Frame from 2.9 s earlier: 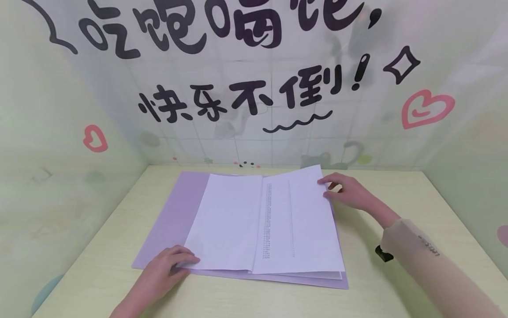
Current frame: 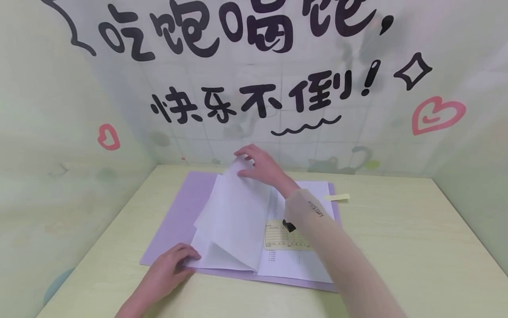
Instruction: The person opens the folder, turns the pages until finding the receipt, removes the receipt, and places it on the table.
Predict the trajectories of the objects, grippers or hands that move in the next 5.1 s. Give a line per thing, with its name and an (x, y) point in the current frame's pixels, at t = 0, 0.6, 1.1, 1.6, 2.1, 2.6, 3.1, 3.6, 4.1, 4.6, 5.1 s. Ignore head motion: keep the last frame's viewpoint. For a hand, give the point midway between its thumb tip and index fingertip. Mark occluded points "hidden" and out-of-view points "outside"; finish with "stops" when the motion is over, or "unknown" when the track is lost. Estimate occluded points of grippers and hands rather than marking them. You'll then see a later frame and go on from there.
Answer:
white printed page: (237, 216) (229, 217) (226, 221) (228, 223) stops
left hand: (191, 264) (191, 263) (188, 260) (187, 258) (184, 252) (188, 258) stops
right hand: (229, 163) (217, 178) (214, 188) (213, 196) (214, 197) (213, 202) (213, 203) (212, 204) (212, 205) (218, 195) (253, 181)

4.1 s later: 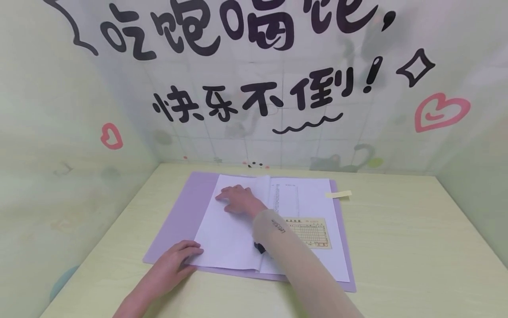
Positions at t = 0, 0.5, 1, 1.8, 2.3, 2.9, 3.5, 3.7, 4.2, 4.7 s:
right hand: (214, 203) (220, 194) (255, 180) (298, 202) (309, 218) (313, 227) stops

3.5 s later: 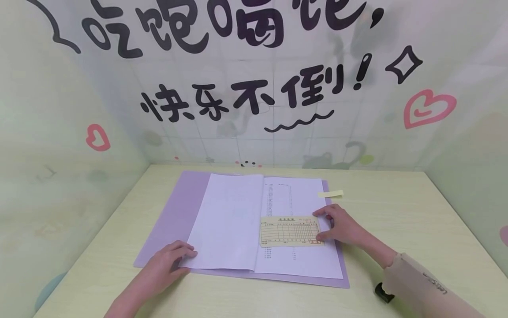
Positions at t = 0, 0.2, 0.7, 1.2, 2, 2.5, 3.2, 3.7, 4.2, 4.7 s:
yellow paper receipt: (291, 231) (290, 230) (292, 229) (293, 230) (297, 227) (301, 228) (304, 228) (318, 220) (340, 215) (364, 213)
right hand: (307, 227) (307, 228) (307, 229) (308, 226) (312, 220) (315, 219) (321, 218) (336, 213) (358, 208) (384, 207)

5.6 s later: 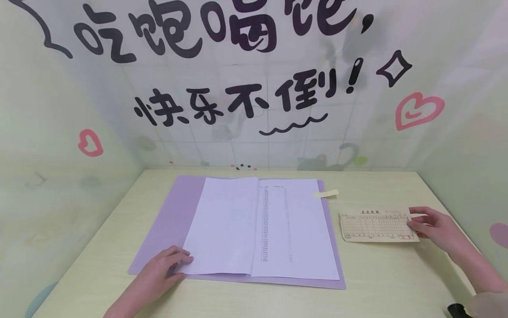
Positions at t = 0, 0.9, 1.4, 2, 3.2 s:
right hand: (401, 216) (397, 224) (394, 223) stops

